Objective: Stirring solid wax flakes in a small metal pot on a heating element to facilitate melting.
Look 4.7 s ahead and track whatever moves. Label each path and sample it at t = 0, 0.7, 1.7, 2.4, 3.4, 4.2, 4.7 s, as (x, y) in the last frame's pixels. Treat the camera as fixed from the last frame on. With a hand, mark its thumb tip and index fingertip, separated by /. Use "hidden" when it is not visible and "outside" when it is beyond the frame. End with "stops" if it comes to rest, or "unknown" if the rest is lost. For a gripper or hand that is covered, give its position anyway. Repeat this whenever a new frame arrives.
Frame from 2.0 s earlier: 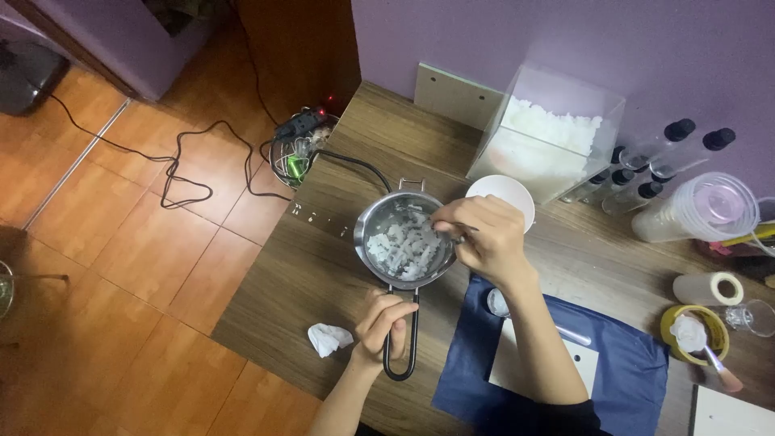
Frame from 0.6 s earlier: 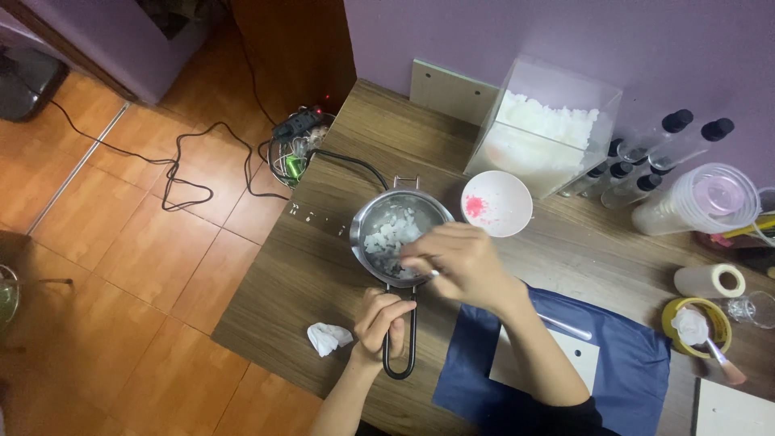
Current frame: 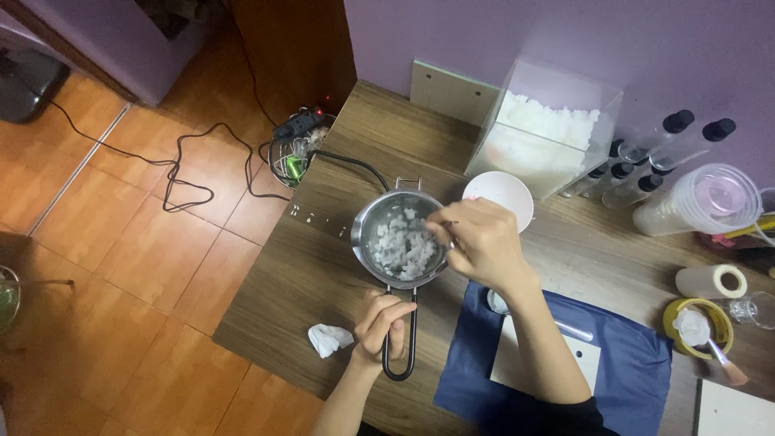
thin metal stirring spoon: (436, 234) (427, 258) (451, 250) (427, 253) (443, 233) (447, 228) (416, 267)
left hand: (398, 321)/(412, 306) (397, 322)/(413, 307) (399, 322)/(415, 308) (401, 322)/(416, 308) (400, 325)/(411, 309) (394, 294)/(394, 292) (394, 294)/(395, 292)
right hand: (430, 222)/(433, 229) (425, 245)/(425, 253) (455, 251)/(450, 257) (424, 242)/(420, 250) (441, 227)/(444, 234) (445, 223)/(451, 231) (410, 270)/(418, 275)

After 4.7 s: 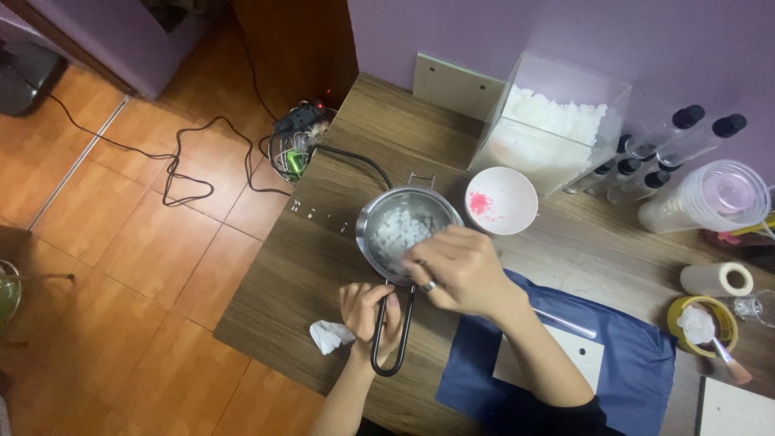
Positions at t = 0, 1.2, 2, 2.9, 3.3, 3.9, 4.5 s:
thin metal stirring spoon: (413, 263) (410, 264) (454, 231) (423, 230) (456, 227) (405, 269) (458, 214)
right hand: (406, 266)/(415, 271) (406, 264)/(418, 272) (452, 223)/(463, 244) (425, 222)/(417, 229) (458, 222)/(463, 238) (398, 274)/(403, 277) (464, 209)/(458, 209)

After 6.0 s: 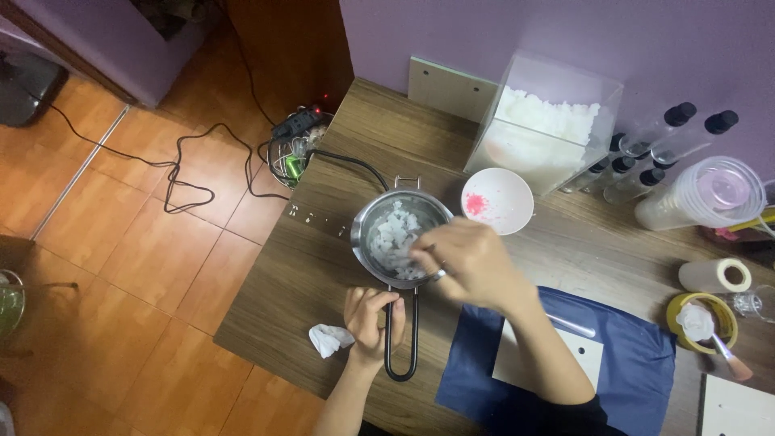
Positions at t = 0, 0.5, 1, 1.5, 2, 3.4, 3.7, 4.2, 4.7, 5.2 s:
thin metal stirring spoon: (417, 256) (422, 231) (447, 234) (421, 242) (404, 243) (403, 242) (402, 236) (405, 228) (438, 222) (455, 201)
right hand: (420, 250)/(418, 263) (415, 230)/(416, 231) (445, 228)/(461, 247) (420, 244)/(416, 243) (399, 248)/(398, 245) (398, 248)/(398, 242) (398, 242)/(399, 235) (401, 235)/(406, 233) (436, 218)/(436, 224) (451, 195)/(452, 213)

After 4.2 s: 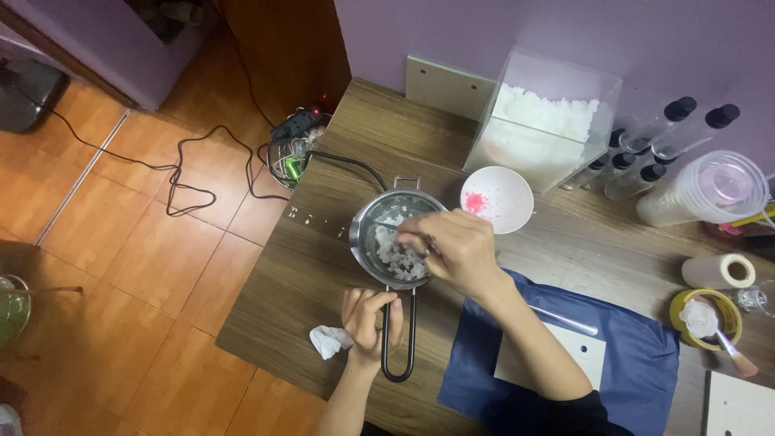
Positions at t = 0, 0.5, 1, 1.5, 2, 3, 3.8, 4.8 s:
thin metal stirring spoon: (402, 229) (434, 222) (452, 201) (458, 204) (431, 242) (412, 264) (433, 250) (442, 248)
right hand: (398, 237)/(403, 234) (432, 219)/(433, 224) (448, 195)/(449, 214) (459, 197)/(459, 213) (431, 233)/(439, 242) (412, 260)/(411, 269) (437, 247)/(439, 259) (445, 240)/(446, 255)

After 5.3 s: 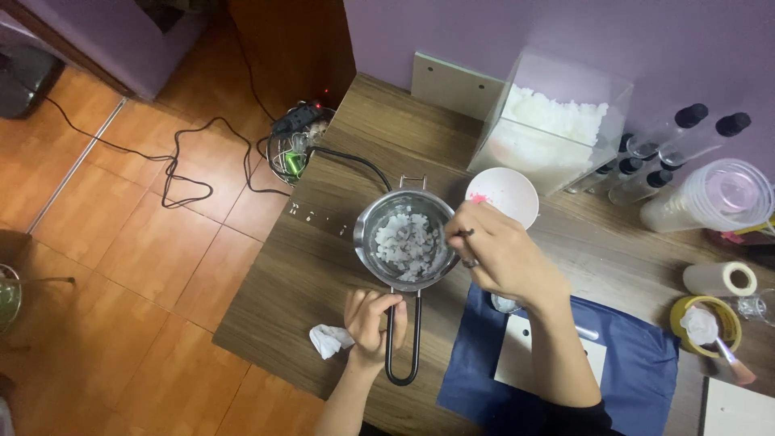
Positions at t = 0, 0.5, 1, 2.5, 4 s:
thin metal stirring spoon: (453, 239) (453, 236) (448, 230) (447, 221) (425, 242)
right hand: (456, 233)/(455, 242) (457, 232)/(457, 243) (465, 232)/(455, 237) (440, 223)/(440, 226) (414, 239)/(414, 242)

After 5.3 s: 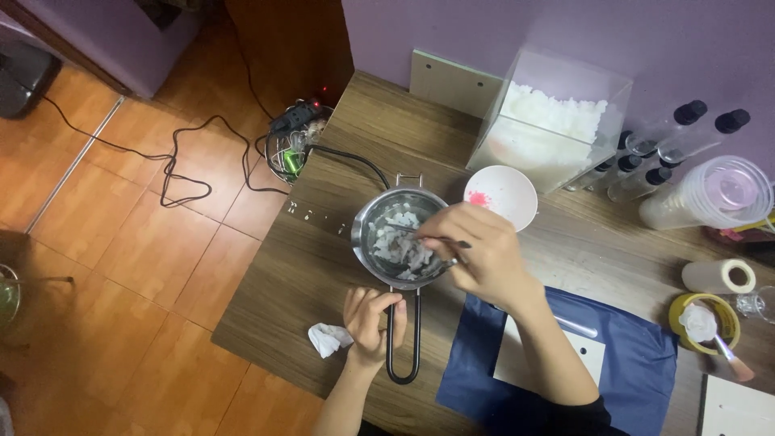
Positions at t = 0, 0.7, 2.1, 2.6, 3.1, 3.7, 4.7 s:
thin metal stirring spoon: (426, 235) (437, 225) (433, 232) (446, 233) (420, 247) (435, 222) (441, 239)
left hand: (399, 303)/(398, 301) (402, 300)/(400, 299) (374, 285)/(373, 292) (392, 292)/(389, 307) (374, 291)/(392, 290) (385, 295)/(393, 287) (384, 309)/(384, 295)
right hand: (427, 238)/(419, 239) (426, 216)/(442, 221) (433, 221)/(435, 224) (445, 221)/(450, 227) (420, 241)/(421, 244) (431, 216)/(430, 217) (445, 239)/(446, 247)

